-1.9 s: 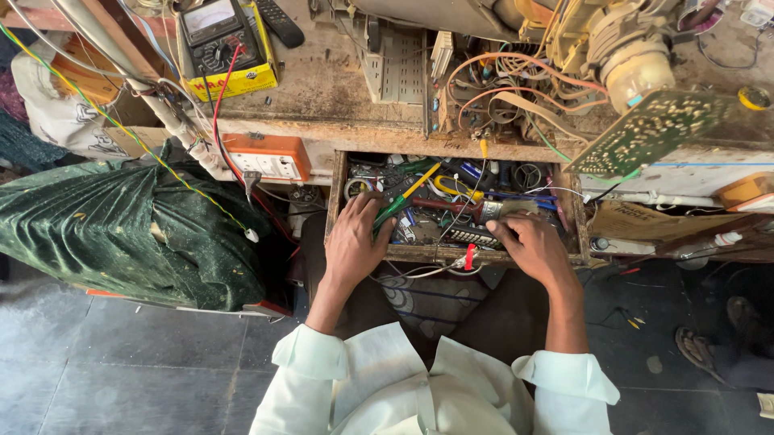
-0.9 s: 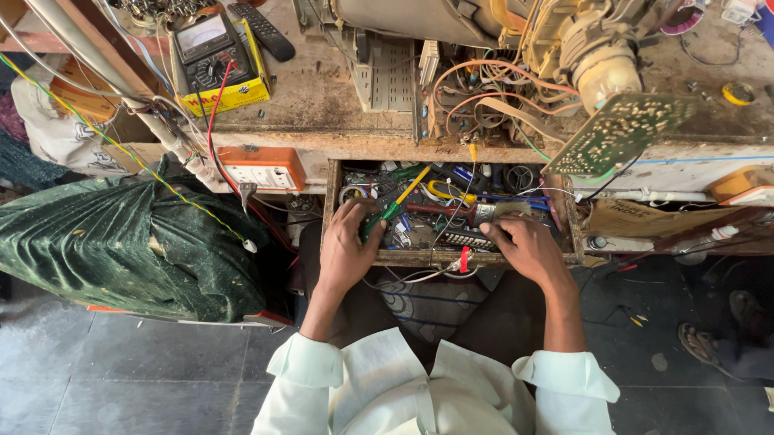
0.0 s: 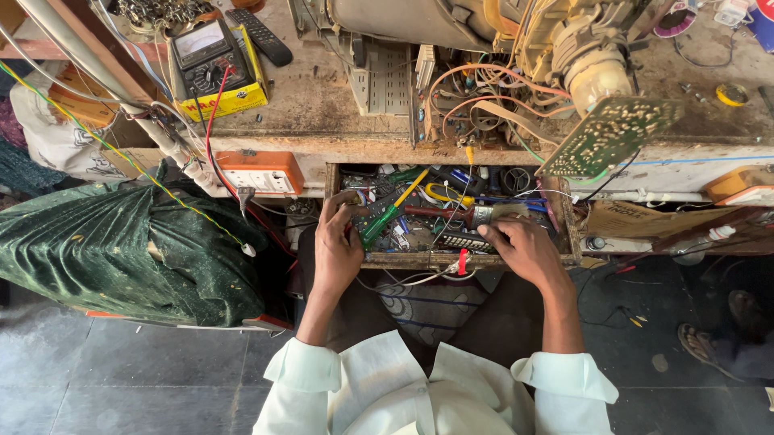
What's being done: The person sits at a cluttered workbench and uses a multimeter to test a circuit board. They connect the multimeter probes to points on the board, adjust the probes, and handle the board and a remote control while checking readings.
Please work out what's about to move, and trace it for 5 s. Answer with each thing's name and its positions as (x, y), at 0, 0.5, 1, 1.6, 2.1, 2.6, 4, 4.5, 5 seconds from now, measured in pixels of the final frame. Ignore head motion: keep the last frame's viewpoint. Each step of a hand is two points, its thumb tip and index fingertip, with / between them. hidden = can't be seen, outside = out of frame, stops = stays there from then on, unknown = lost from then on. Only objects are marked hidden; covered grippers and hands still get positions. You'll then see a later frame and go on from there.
black remote with white buttons: (467, 243) (467, 243) (467, 243) (467, 243) (471, 237) (497, 216) (644, 123) (607, 95) hidden
left hand: (348, 229)/(363, 211) (351, 227)/(354, 206) (366, 226)/(361, 207) (373, 224)/(365, 206) (370, 220)/(364, 207) (369, 214)/(364, 202) (393, 203)/(385, 196) (385, 204)/(376, 199) (374, 207)/(365, 198)
right hand: (480, 230)/(495, 235) (479, 228)/(494, 234) (479, 224)/(496, 232) (480, 223)/(498, 231) (474, 244)/(480, 231) (510, 217)/(503, 207) (626, 147)/(612, 118) (589, 133)/(594, 98) (575, 109)/(569, 98)

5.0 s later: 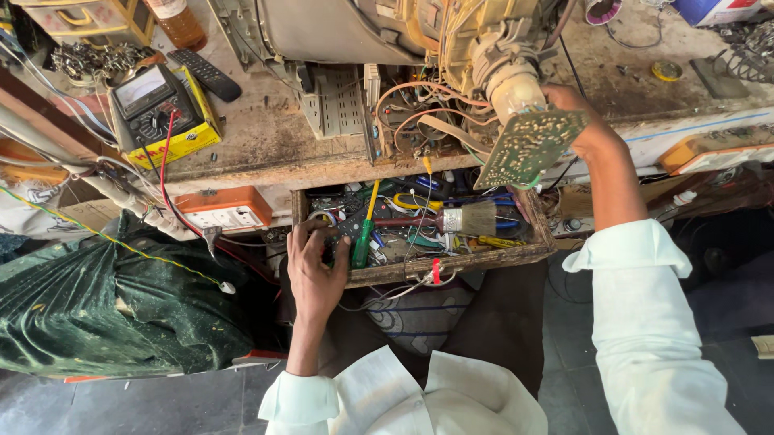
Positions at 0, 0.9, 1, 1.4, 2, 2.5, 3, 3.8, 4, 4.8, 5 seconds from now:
left hand: (344, 241)/(334, 234) (339, 243)/(328, 237) (338, 243)/(327, 237) (336, 245)/(326, 238) (334, 246)/(324, 239) (335, 247)/(323, 241) stops
right hand: (525, 113)/(518, 102) (526, 102)/(518, 100) (524, 101)/(516, 100) (523, 97)/(520, 90) (528, 98)/(520, 97) (525, 98)/(516, 98) (537, 84)/(524, 91) (536, 93)/(524, 96) (537, 91)/(523, 97) (539, 91)/(525, 97) (531, 88)/(519, 94)

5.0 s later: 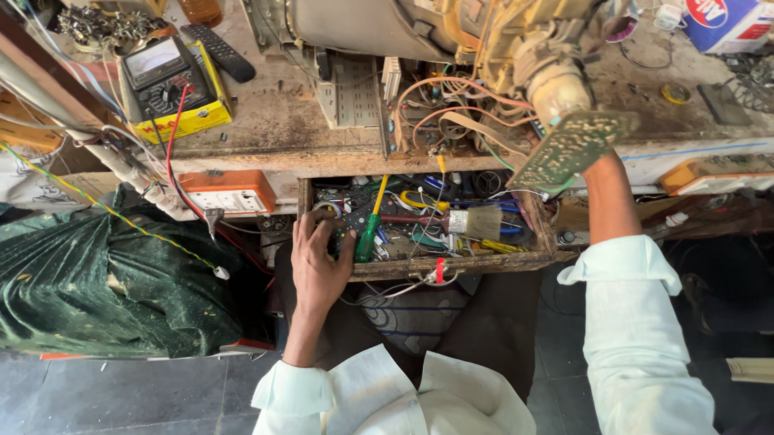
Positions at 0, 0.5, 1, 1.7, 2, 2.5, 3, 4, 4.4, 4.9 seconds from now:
black remote with white buttons: (538, 128) (544, 141) (538, 121) (534, 119) (532, 118) (534, 121) (540, 124) (555, 132) (557, 136) (552, 113)
left hand: (351, 235)/(340, 227) (340, 221)/(330, 210) (331, 212)/(321, 201) (331, 206)/(323, 195) (330, 207)/(322, 195) (334, 207)/(326, 196) (339, 205)/(329, 194) (355, 219)/(347, 210) (356, 228)/(347, 218) (351, 240)/(343, 228)
right hand: (559, 94)/(546, 99) (570, 87)/(557, 90) (585, 98)/(573, 100) (580, 124)/(570, 123) (576, 109)/(567, 108) (575, 111)/(568, 109) (590, 135)/(580, 132) (552, 111)/(545, 105) (556, 124)/(556, 107) (562, 126)/(554, 102)

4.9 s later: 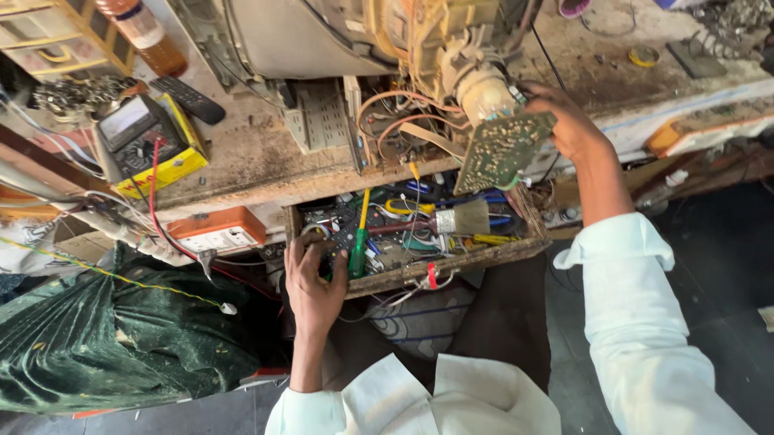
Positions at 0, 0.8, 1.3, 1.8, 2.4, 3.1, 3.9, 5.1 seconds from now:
black remote with white buttons: (520, 97) (518, 100) (524, 100) hidden hidden (485, 199) (478, 204) (467, 212)
right hand: (531, 108)/(521, 86) (520, 114)/(518, 87) (516, 108)/(508, 90) (520, 107)/(512, 91) (542, 117)/(542, 114) (484, 220)/(484, 197) (481, 226)/(488, 205) (473, 230)/(477, 204)

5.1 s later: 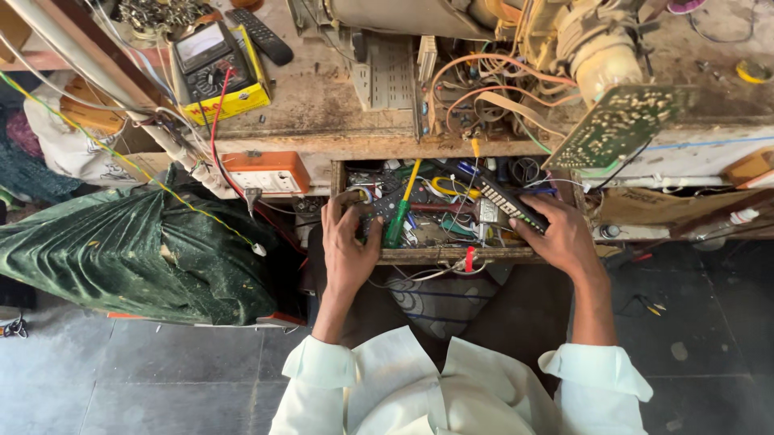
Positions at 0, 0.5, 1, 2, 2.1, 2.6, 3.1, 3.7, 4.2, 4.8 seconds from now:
black remote with white buttons: (508, 204) (505, 203) (511, 204) (490, 233) stops
left hand: (376, 223)/(368, 211) (377, 220)/(368, 210) (376, 220)/(369, 210) (379, 221)/(372, 210) (380, 221)/(373, 211) (385, 224)/(378, 214) (382, 220)/(374, 211) (363, 218)/(354, 209) (349, 221)/(339, 212) (349, 222)/(340, 213)
right hand: (512, 222)/(522, 198) (510, 223)/(514, 197) (515, 215)/(524, 194) (517, 225)/(520, 212) (519, 224)/(521, 211) (529, 228)/(532, 212) (526, 224)/(529, 210) (506, 218)/(509, 208) (496, 215)/(499, 207) (498, 214)/(503, 205)

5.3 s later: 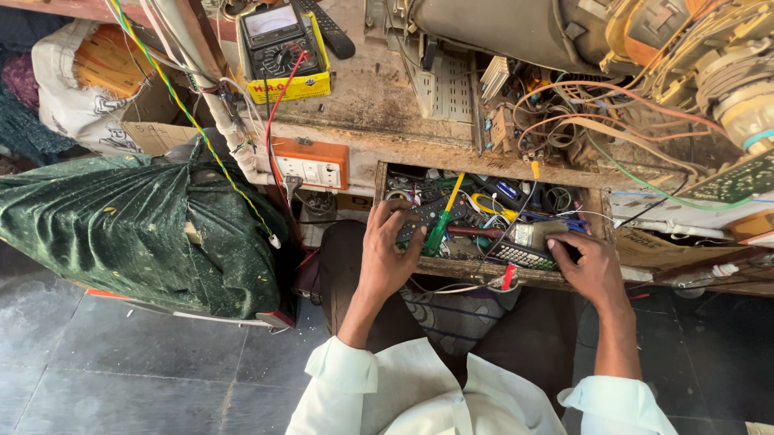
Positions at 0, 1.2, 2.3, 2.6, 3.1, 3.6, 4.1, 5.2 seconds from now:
left hand: (421, 230)/(414, 219) (422, 230)/(416, 221) (445, 237)/(441, 226) (458, 239)/(454, 233) (495, 254)/(480, 243) (492, 251)/(479, 242) (495, 242)/(483, 236) (485, 252)/(479, 236)
right hand: (550, 242)/(554, 235) (551, 243)/(555, 237) (573, 249)/(577, 242) (586, 252)/(589, 247) (612, 256)/(613, 253) (629, 250)/(624, 244) (672, 174)/(661, 155) (633, 197)/(664, 163)

